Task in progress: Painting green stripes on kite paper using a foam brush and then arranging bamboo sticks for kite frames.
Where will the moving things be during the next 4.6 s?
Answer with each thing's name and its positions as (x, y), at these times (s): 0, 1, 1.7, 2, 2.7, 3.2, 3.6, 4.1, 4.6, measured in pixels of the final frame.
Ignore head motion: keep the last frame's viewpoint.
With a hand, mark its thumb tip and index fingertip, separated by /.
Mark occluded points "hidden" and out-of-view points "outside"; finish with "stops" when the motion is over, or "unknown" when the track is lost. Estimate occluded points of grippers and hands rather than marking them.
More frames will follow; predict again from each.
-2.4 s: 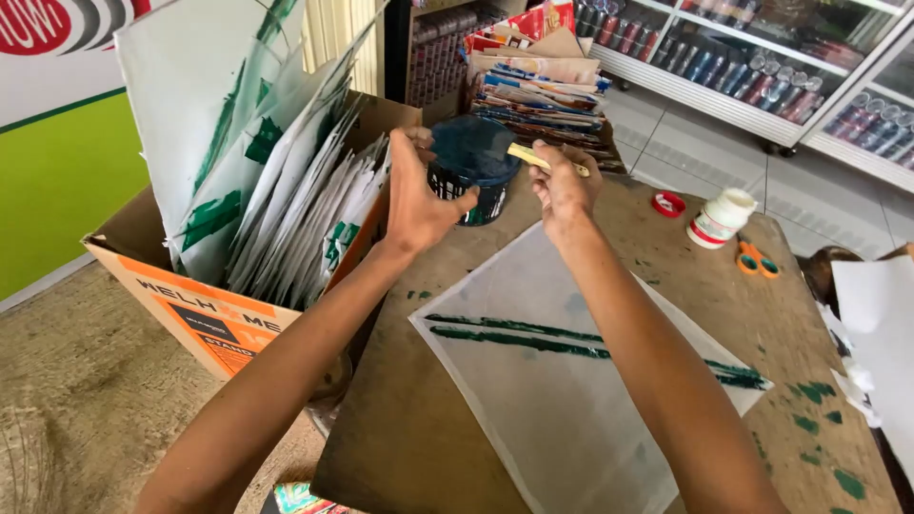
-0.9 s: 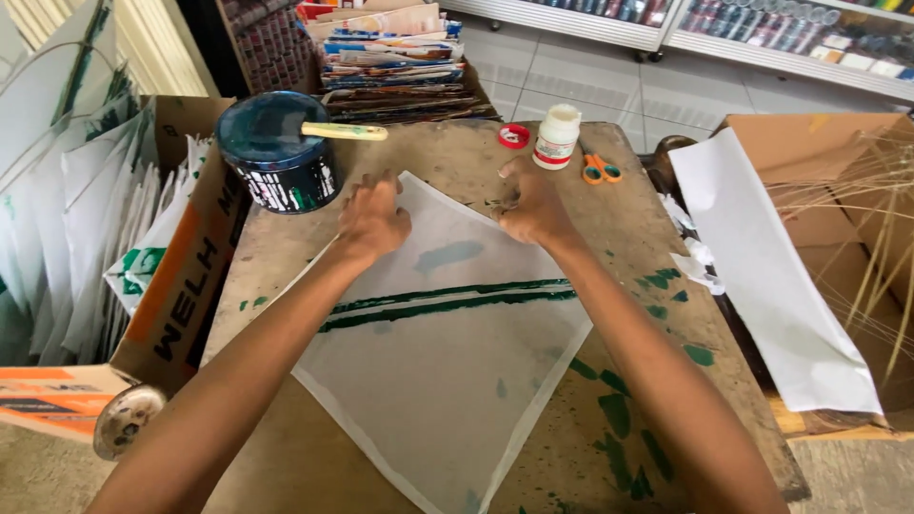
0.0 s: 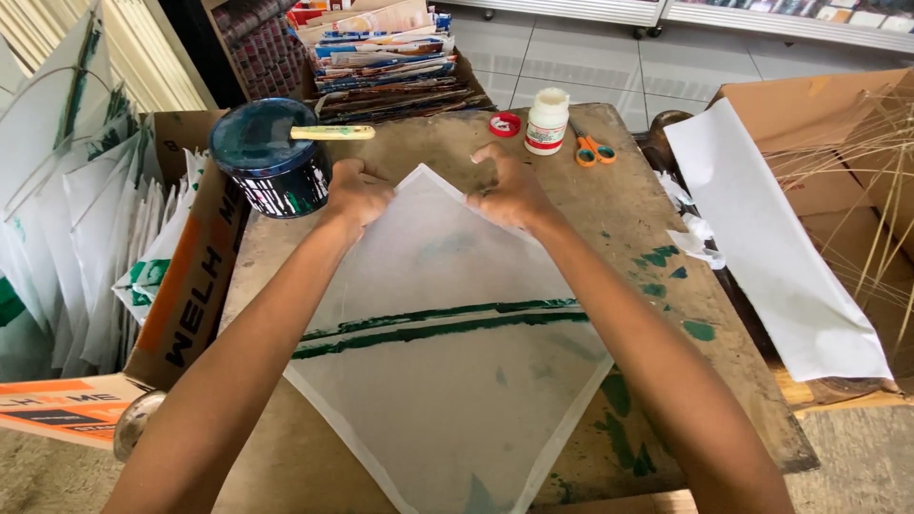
white kite with two green stripes: (446, 340) (463, 353) (434, 388) (430, 387) (411, 496) (411, 496) (434, 475) (431, 462) (379, 459)
left hand: (388, 193)/(391, 181) (398, 186)/(385, 153) (393, 183)/(383, 147) (386, 177)/(378, 153) (323, 248)/(326, 230) (359, 338)/(351, 323) (404, 365)/(398, 341) (433, 348)/(428, 315) (402, 277)/(396, 244)
right hand: (471, 207)/(473, 163) (500, 163)/(519, 114) (393, 246)/(352, 239) (331, 262)/(289, 261) (379, 286)/(351, 254) (425, 326)/(385, 303) (460, 333)/(419, 308) (468, 303)/(431, 257) (448, 233)/(416, 184)

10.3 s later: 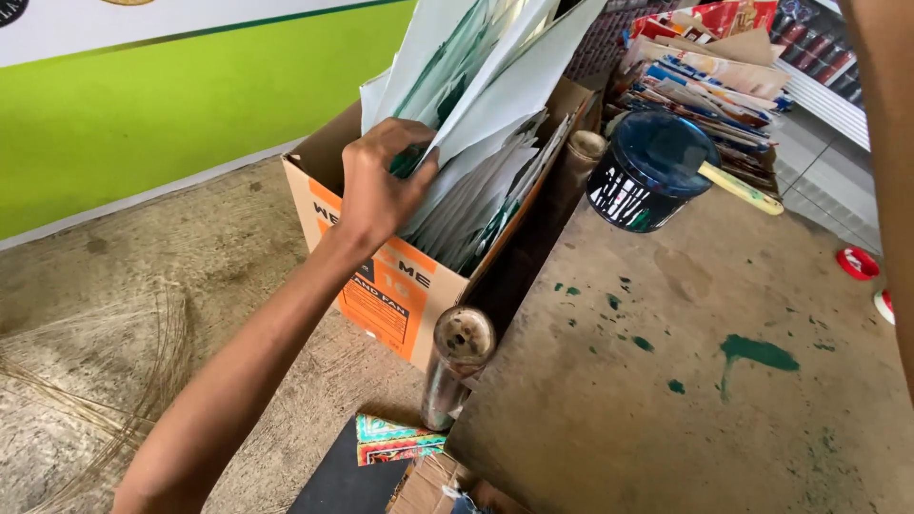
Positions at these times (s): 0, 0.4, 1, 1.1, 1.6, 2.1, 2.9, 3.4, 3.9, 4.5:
white kite with two green stripes: (507, 79) (511, 82) (522, 93) (526, 96) (548, 95) (549, 95) (552, 94) (574, 96) hidden hidden
left hand: (431, 148)/(437, 140) (439, 168)/(440, 139) (444, 156)/(445, 159) (443, 159)/(447, 159) (493, 142)/(493, 145) (506, 148)/(505, 144) (525, 134)/(528, 116) (547, 145)/(550, 141) (815, 368)/(808, 376) outside

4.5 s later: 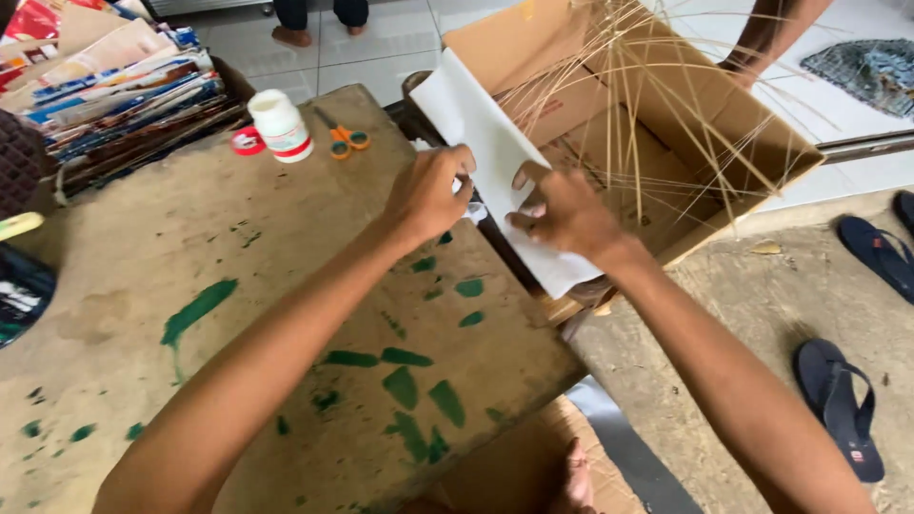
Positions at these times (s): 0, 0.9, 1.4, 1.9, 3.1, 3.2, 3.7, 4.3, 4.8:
blank white kite paper sheet: (493, 150) (493, 150) (491, 159) (483, 163) (485, 174) (483, 174) (503, 188) (497, 176) (487, 174)
left hand: (467, 182)/(466, 176) (468, 183)/(467, 172) (471, 189)/(481, 179) (471, 179)/(480, 180) (463, 141)/(473, 129) (464, 135)/(475, 127) (483, 190)/(490, 163) (486, 218)/(492, 189) (454, 88)/(448, 129)
right hand: (506, 228)/(508, 196) (495, 239)/(499, 208) (503, 231)/(502, 201) (507, 212)/(502, 182) (496, 184)/(499, 154) (500, 183)/(505, 153) (508, 183)/(509, 149) (505, 179)/(505, 149) (487, 196)/(485, 153)

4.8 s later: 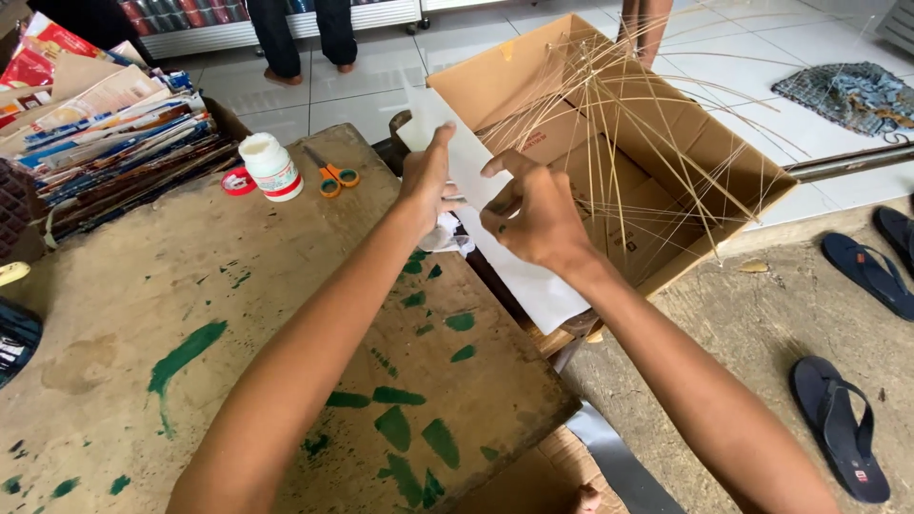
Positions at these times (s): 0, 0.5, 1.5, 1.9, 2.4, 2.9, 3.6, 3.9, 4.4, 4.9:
blank white kite paper sheet: (486, 207) (485, 214) (477, 212) (464, 219) (474, 212) (472, 226) (453, 233) (465, 245) (470, 255) (468, 244)
left hand: (453, 119)/(444, 156) (422, 125)/(431, 138) (386, 90)/(407, 96) (364, 83)/(381, 92) (370, 85)/(381, 98) (363, 64)/(371, 84) (340, 83)/(343, 112) (341, 95)/(347, 126) stops
right hand: (484, 226)/(482, 184) (482, 212)/(481, 170) (468, 204)/(467, 167) (441, 206)/(434, 166) (446, 198)/(448, 165) (478, 173)/(475, 152) (445, 186)/(442, 167) (399, 156)/(413, 123) (374, 144)/(386, 85) (402, 138)/(411, 99)

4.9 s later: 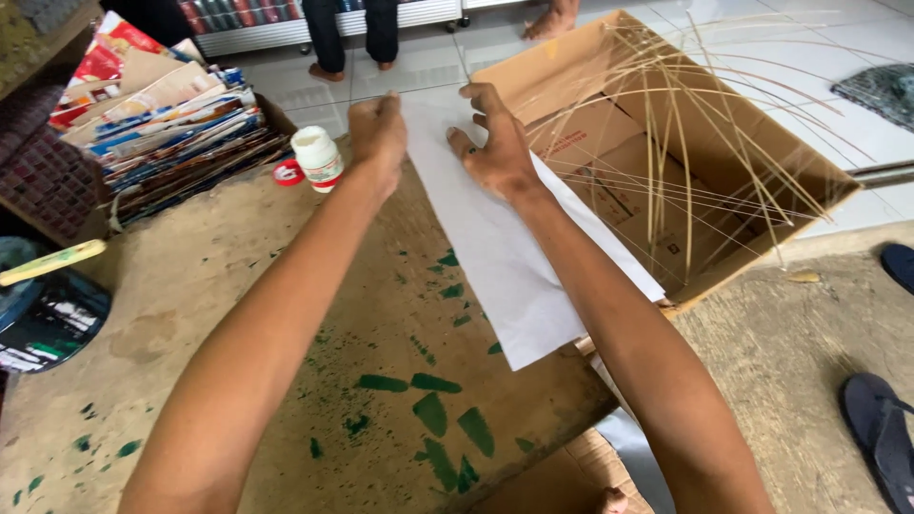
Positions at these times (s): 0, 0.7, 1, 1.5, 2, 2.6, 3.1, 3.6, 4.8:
blank white kite paper sheet: (507, 240) (495, 243) (503, 218) (511, 188) (512, 189) (506, 161) (513, 231) (546, 213) (480, 103)
left hand: (390, 91)/(396, 120) (379, 92)/(375, 123) (399, 79)/(390, 100) (434, 57)/(414, 67) (426, 64)/(427, 55) (435, 32)/(440, 37) (436, 28)/(439, 34) (437, 20)/(441, 26) (394, 32)/(401, 44)
right hand: (450, 132)/(461, 95) (441, 149)/(454, 113) (420, 229)/(474, 124) (480, 267)/(489, 179) (550, 319)/(542, 201) (570, 200)/(543, 123) (422, 162)/(496, 80) (523, 124)/(506, 65) (568, 133)/(548, 97)

